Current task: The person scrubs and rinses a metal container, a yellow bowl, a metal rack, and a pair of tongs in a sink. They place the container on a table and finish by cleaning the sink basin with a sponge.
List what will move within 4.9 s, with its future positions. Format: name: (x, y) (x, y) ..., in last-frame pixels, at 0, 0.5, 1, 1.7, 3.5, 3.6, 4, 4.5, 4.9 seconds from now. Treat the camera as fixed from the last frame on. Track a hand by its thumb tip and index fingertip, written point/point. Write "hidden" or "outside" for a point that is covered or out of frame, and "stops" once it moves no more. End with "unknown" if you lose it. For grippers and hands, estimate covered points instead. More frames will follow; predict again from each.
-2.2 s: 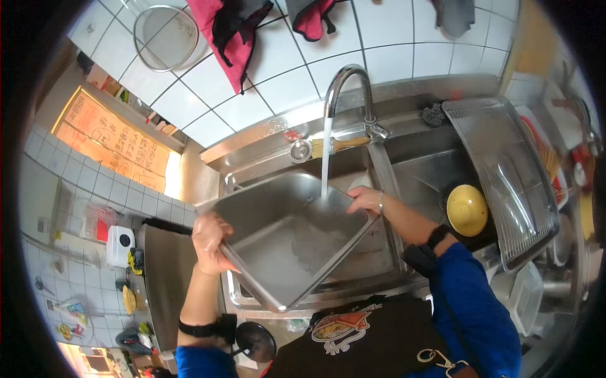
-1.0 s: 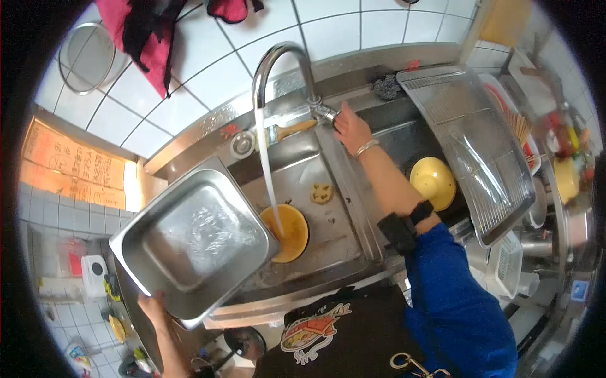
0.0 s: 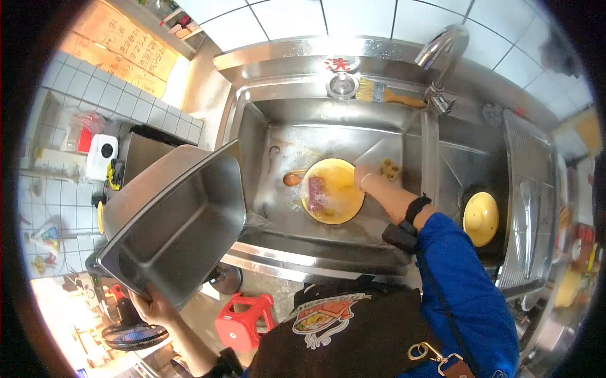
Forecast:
rectangular steel container: (172, 225) (180, 237) (186, 236) (186, 231) hidden hidden hidden hidden (178, 225)
yellow enamel bowl: (332, 191) (338, 184) (311, 147) (413, 116) hidden hidden hidden hidden (486, 195)
left hand: (144, 285)/(133, 283) (159, 298)/(148, 298) (166, 293)/(154, 294) (163, 293)/(149, 293) unknown
right hand: (358, 184)/(359, 179) (356, 157)/(357, 158) (352, 141)/(352, 138) (453, 117)/(455, 112) unknown

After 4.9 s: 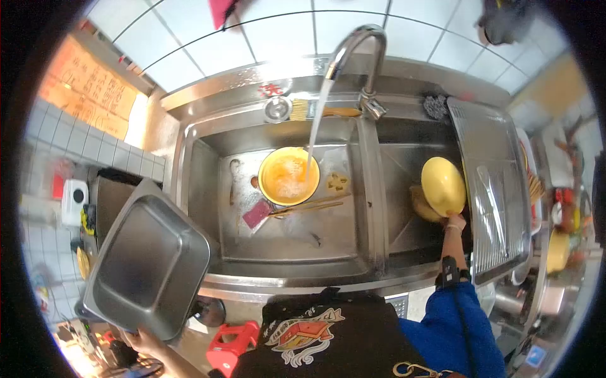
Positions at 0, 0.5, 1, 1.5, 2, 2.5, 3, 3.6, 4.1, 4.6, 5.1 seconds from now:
yellow enamel bowl: hidden hidden hidden hidden (279, 164) (275, 170) (340, 146) hidden hidden hidden hidden
yellow enamel bowl: (443, 186) (432, 193) (277, 192) (274, 176) (340, 154) (333, 146) (311, 200) (427, 186) (446, 165) stops
right hand: (447, 209)/(449, 210) (465, 212)/(467, 208) (319, 182)/(321, 177) (314, 169)/(315, 165) (338, 172)/(339, 162) (336, 171)/(337, 158) (356, 183)/(352, 176) (443, 205)/(445, 201) (423, 168)/(420, 168) (379, 113)/(387, 108) (311, 177)/(316, 177)

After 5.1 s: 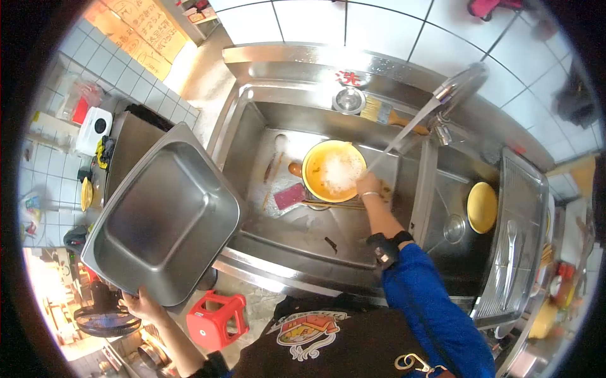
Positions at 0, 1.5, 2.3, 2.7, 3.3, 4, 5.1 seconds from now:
rectangular steel container: (163, 217) (178, 230) (183, 226) stops
yellow enamel bowl: (334, 171) (338, 171) (392, 160) (381, 149) (409, 148) (411, 147) (486, 208)
left hand: (138, 284)/(129, 278) (153, 288)/(142, 281) stops
right hand: (358, 178)/(362, 179) (354, 190)/(352, 185) (426, 177)/(434, 150) (402, 172)/(410, 160) (428, 171)/(432, 161) (376, 174)/(372, 163) (478, 210)/(477, 206)

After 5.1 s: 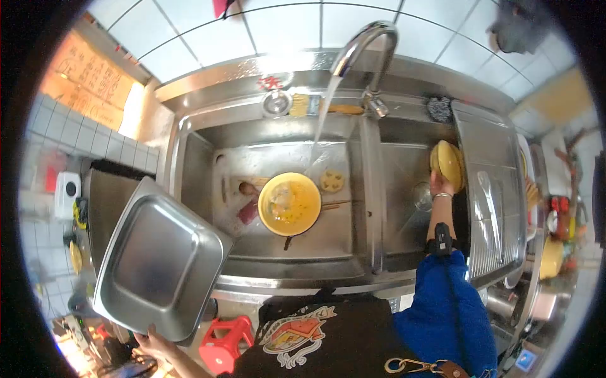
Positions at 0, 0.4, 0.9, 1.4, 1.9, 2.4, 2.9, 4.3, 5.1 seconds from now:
rectangular steel container: (161, 262) (159, 265) (153, 269) (159, 266) (159, 265) (160, 264) (158, 267) (153, 273) (155, 274)
yellow enamel bowl: (289, 204) (288, 205) (314, 175) (294, 174) (313, 156) (304, 140) (425, 162) (449, 168) (449, 168)
bunch of wooden chopsticks and spoons: (253, 186) (253, 186) (253, 186) (253, 186) (253, 186) (253, 186) (253, 186) (268, 198) (238, 193)
left hand: (149, 326)/(139, 321) (154, 328)/(144, 323) (156, 331)/(147, 328) (156, 330)/(145, 326) (156, 329)/(144, 325) (156, 330)/(144, 326) (147, 325)/(148, 328) (160, 335)/(147, 331) (162, 338)/(149, 333)
right hand: (443, 171)/(441, 167) (309, 206)/(314, 198) (329, 175)/(335, 167) (314, 195)/(312, 192) (351, 163)/(355, 136) (347, 146)/(349, 118) (423, 191)/(422, 185) (296, 212)/(296, 209) (229, 195)/(234, 194)

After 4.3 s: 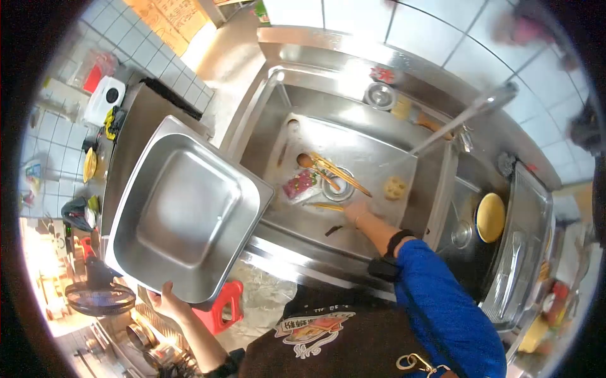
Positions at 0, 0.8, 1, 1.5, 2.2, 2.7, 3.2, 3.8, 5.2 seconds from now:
bunch of wooden chopsticks and spoons: (331, 180) (300, 162) (276, 152) (297, 152) (380, 185) (385, 189) (474, 229) (452, 214) (452, 214)
pink scouring sponge: (299, 184) (299, 184) (299, 184) (299, 184) (299, 184) (299, 184) (299, 184) (299, 184) (346, 177)
round yellow sponge: (395, 188) (395, 188) (395, 188) (395, 188) (395, 188) (395, 188) (395, 188) (397, 180) (352, 195)
right hand: (350, 204)/(350, 200) (292, 162)/(295, 163) (269, 151)/(276, 152) (298, 163)/(306, 161) (368, 190)/(370, 188) (374, 181)/(374, 185) (461, 234)/(460, 229) (390, 180)/(392, 173) (346, 183)/(348, 178)

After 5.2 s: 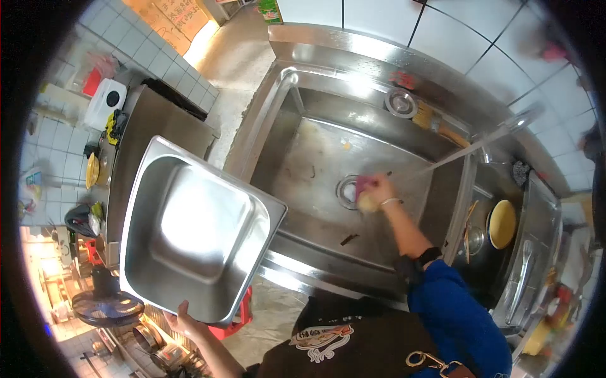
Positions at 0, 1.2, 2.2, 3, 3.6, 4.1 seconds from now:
pink scouring sponge: (364, 185) (326, 124) (375, 248) (366, 187) (356, 142) (319, 125)
round yellow sponge: (367, 201) (316, 143) hidden (406, 197) (364, 167) (332, 150)
right hand: (363, 191)/(365, 186) (322, 128)/(325, 131) (372, 242)/(371, 238) (403, 185)/(405, 185) (358, 147)/(362, 148) (320, 140)/(323, 135)

